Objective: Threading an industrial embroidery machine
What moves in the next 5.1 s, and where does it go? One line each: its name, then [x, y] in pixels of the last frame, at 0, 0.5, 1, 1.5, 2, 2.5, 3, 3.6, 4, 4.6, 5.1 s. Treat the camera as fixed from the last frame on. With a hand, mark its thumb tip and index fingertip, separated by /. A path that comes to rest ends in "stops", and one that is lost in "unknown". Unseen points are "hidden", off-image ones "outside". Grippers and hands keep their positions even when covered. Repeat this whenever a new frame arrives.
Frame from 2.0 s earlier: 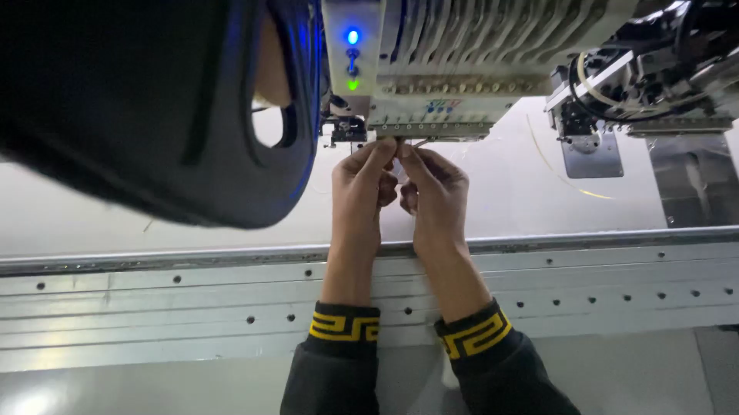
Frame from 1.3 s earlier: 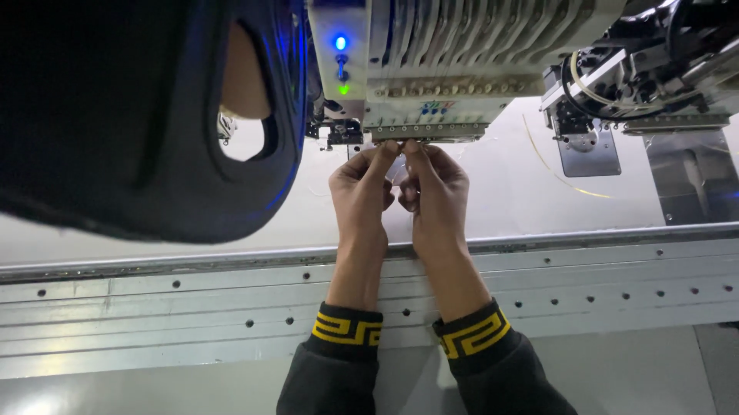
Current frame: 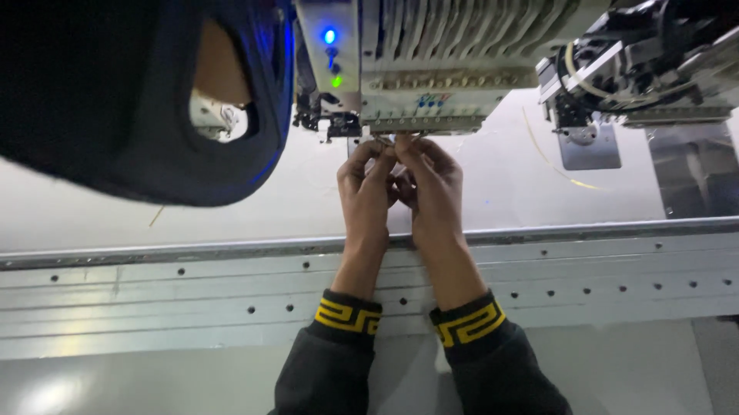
left hand: [387, 152]/[390, 167] [395, 153]/[398, 172] [387, 148]/[394, 171] [395, 154]/[401, 175] [393, 147]/[398, 150] [396, 148]/[401, 161] [385, 156]/[392, 159] [389, 152]/[394, 181] [396, 151]/[398, 176] [374, 145]/[395, 162] [380, 144]/[406, 152]
right hand: [399, 140]/[399, 149] [414, 142]/[408, 148] [412, 140]/[407, 148] [418, 142]/[413, 150] [419, 138]/[412, 146] [418, 139]/[413, 144] [420, 133]/[414, 138] [415, 137]/[411, 142] [418, 140]/[413, 146] stops

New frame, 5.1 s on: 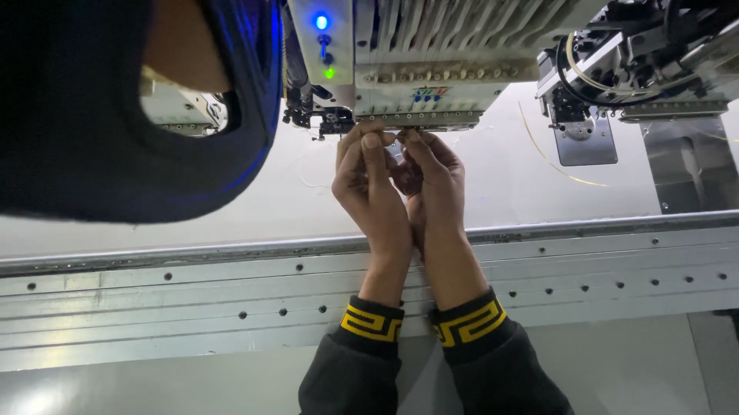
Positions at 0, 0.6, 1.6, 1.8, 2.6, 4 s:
fine embroidery thread: [387, 138] [385, 140] [381, 144] [376, 147] [367, 157] [359, 149]
left hand: [370, 135]/[397, 144] [364, 135]/[389, 165] [359, 137]/[383, 163] [343, 138]/[374, 159] [340, 151]/[366, 167] [349, 157]/[365, 174]
right hand: [408, 134]/[406, 141] [408, 131]/[407, 138] [410, 138]/[407, 145] [409, 138]/[404, 148] [386, 147]/[379, 147] [374, 138]/[368, 143]

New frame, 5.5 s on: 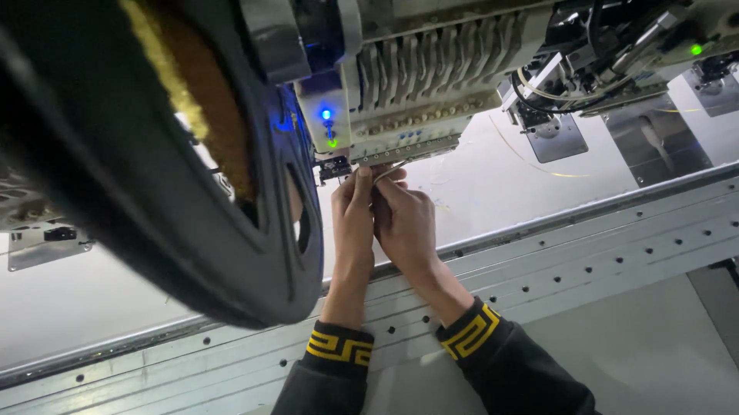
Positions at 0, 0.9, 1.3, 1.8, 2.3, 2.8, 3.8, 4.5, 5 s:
fine embroidery thread: [372, 174] [381, 175] [379, 178] [380, 182] [379, 178] [377, 182] [379, 195] [379, 182] [379, 176]
left hand: [375, 160]/[398, 165] [391, 167]/[393, 188] [385, 165]/[388, 186] [387, 168]/[389, 185] [378, 173]/[383, 182] [370, 187]/[374, 188] [380, 208]/[389, 206] [366, 190]/[374, 185] [368, 184]/[372, 173]
right hand: [379, 193]/[373, 204] [383, 190]/[377, 204] [386, 195]/[379, 209] [380, 201]/[377, 211] [381, 198]/[376, 195] [393, 185]/[381, 175] [374, 176]/[373, 176] [385, 173]/[385, 172] [392, 173]/[387, 171]

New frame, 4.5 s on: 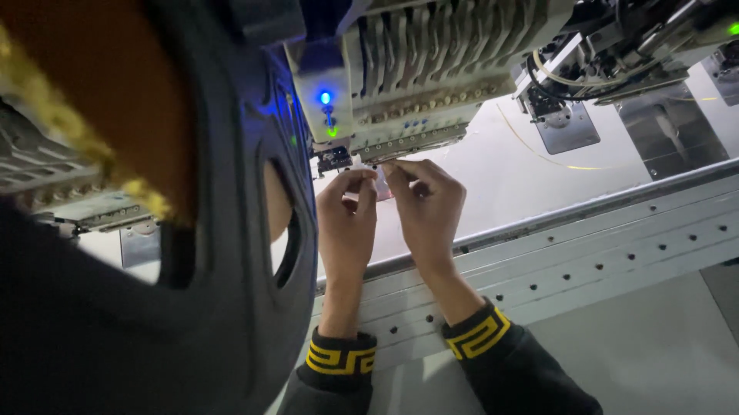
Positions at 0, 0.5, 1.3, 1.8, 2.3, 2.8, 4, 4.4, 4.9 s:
left hand: [365, 182]/[374, 176] [368, 176]/[372, 164] [374, 169]/[376, 169] [370, 168]/[374, 169] [373, 169]/[377, 175] [374, 173]/[375, 174] [381, 167]/[383, 174] [380, 167]/[384, 179] [368, 168]/[377, 173]
right hand: [385, 164]/[386, 163] [393, 164]/[388, 162] [376, 187]/[372, 195] [393, 175]/[389, 171] [384, 165]/[384, 161] [384, 167]/[383, 169] [384, 178]/[377, 183] [374, 179]/[369, 190] [370, 182]/[370, 198]

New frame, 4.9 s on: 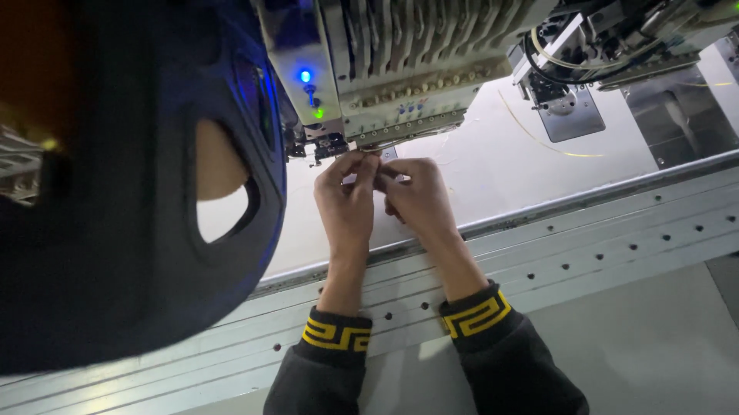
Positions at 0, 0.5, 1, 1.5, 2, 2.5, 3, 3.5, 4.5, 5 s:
left hand: [370, 154]/[379, 159] [375, 166]/[381, 168] [379, 183]/[390, 190] [364, 176]/[368, 161] [365, 155]/[368, 155] [370, 155]/[375, 160] [378, 171]/[384, 175] [362, 152]/[367, 154] [370, 151]/[365, 147] [369, 150]/[372, 162]
right hand: [372, 169]/[372, 185] [377, 158]/[377, 156] [374, 154]/[374, 155] [375, 156]/[374, 156] [379, 160]/[376, 159] [383, 158]/[382, 154] [372, 152]/[371, 154] [377, 156]/[370, 163] [382, 157]/[370, 172] [382, 164]/[372, 179]

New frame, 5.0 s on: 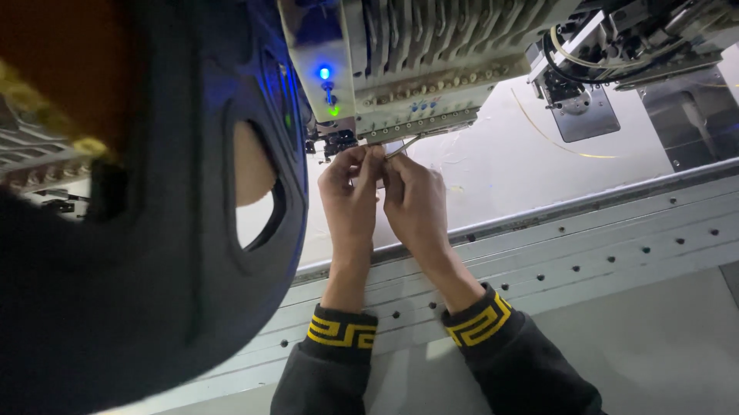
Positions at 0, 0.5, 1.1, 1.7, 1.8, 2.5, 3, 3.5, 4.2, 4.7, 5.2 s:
thin metal thread-holder spring: [400, 149] [411, 144] stops
fine embroidery thread: [383, 159] [401, 155] [404, 157] [397, 164] [396, 165] [397, 164] [395, 162] [384, 167] [373, 170] [373, 170] hidden
left hand: [378, 150]/[381, 162] [403, 146]/[398, 159] [410, 141]/[399, 154] [414, 147]/[410, 151] [410, 148]/[409, 153] [412, 144]/[411, 150] [410, 145]/[412, 151] [381, 152]/[385, 156] [323, 201]/[295, 180] [356, 219]/[349, 211] [348, 236]/[375, 225]
right hand: [391, 165]/[381, 179] [395, 169]/[386, 184] [401, 178]/[393, 187] [390, 179]/[388, 196] [388, 181]/[389, 198] [386, 181]/[386, 193] [387, 189]/[384, 189] [381, 191]/[378, 191] [361, 219]/[383, 239] [345, 217]/[354, 226] [359, 189]/[337, 171]

